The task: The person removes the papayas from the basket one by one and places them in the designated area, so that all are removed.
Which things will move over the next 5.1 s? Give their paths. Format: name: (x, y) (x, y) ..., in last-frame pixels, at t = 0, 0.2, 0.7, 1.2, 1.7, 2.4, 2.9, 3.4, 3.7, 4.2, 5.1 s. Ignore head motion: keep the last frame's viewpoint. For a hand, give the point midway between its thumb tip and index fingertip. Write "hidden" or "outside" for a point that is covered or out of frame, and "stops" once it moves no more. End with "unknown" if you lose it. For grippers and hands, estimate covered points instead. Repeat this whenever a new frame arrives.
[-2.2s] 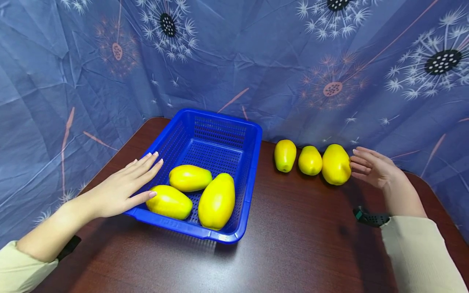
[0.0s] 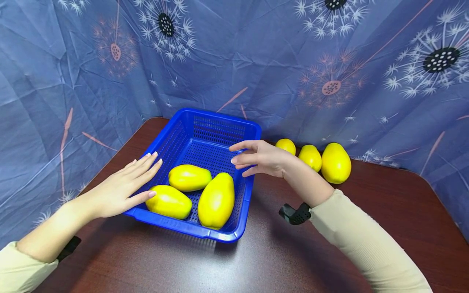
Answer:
large yellow papaya: (216, 201) (216, 201) (216, 201) (216, 201) (216, 201) (216, 201) (212, 198) (206, 204) (205, 205) (204, 206) (201, 202)
right hand: (236, 153) (229, 139) (215, 132) (217, 144) (216, 165) (215, 180) (211, 174) (203, 187) (206, 192) (205, 197) (203, 192)

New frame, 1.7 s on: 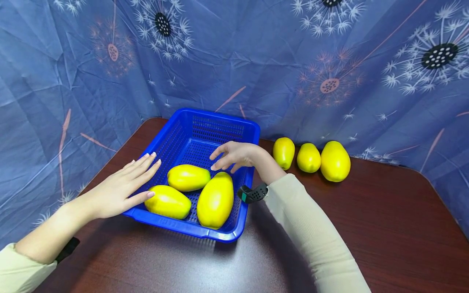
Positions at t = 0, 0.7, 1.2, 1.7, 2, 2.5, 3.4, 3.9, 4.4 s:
large yellow papaya: (215, 200) (215, 201) (210, 197) (204, 204) (204, 204) (203, 205) (199, 202) (199, 198) (198, 183)
right hand: (215, 165) (214, 180) (209, 173) (202, 187) (204, 191) (204, 197) (201, 191) (203, 186) (204, 172)

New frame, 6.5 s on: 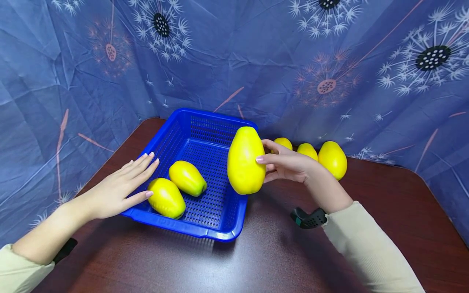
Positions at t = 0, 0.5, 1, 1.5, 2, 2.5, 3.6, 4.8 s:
large yellow papaya: (246, 161) (255, 163) (263, 166) (269, 173) (276, 179) (279, 188) (281, 192) (282, 192)
right hand: (257, 152) (267, 154) (276, 157) (283, 165) (289, 171) (291, 182) (293, 184) (296, 186)

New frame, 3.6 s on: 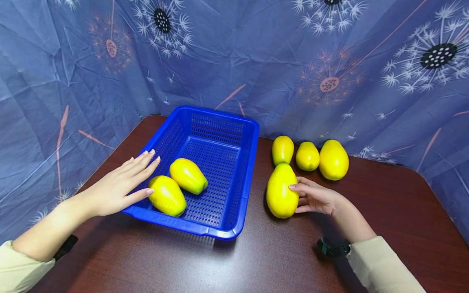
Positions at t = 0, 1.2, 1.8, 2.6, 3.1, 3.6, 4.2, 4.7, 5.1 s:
right hand: (295, 183) (297, 185) (298, 185) (303, 181) (309, 170) (301, 158) (283, 147) (263, 138) (244, 132)

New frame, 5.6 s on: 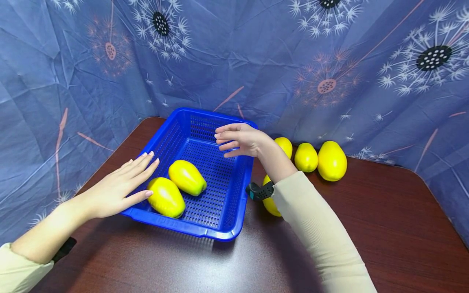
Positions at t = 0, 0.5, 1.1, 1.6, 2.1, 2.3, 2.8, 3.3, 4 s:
left hand: (158, 179) (158, 179) (158, 178) (161, 181) (166, 183) (166, 184) (166, 183) stops
right hand: (220, 134) (203, 140) (194, 152) (192, 164) (194, 172) (193, 174) (193, 176) (192, 174) (190, 162)

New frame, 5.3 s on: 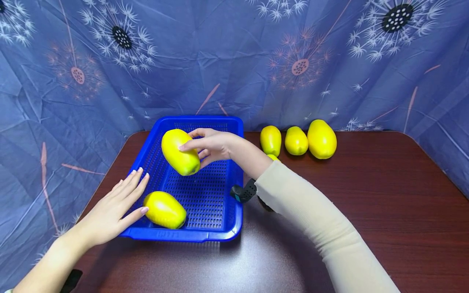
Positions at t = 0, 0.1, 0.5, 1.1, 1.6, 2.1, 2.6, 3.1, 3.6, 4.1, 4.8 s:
small green-tipped yellow papaya: (181, 152) (183, 151) (195, 147) (223, 142) (248, 144) (267, 146) (287, 152) (303, 159) (306, 169) (304, 177) (303, 179)
right hand: (187, 144) (189, 142) (201, 138) (231, 133) (256, 136) (276, 140) (298, 145) (313, 152) (317, 162) (314, 171) (313, 171)

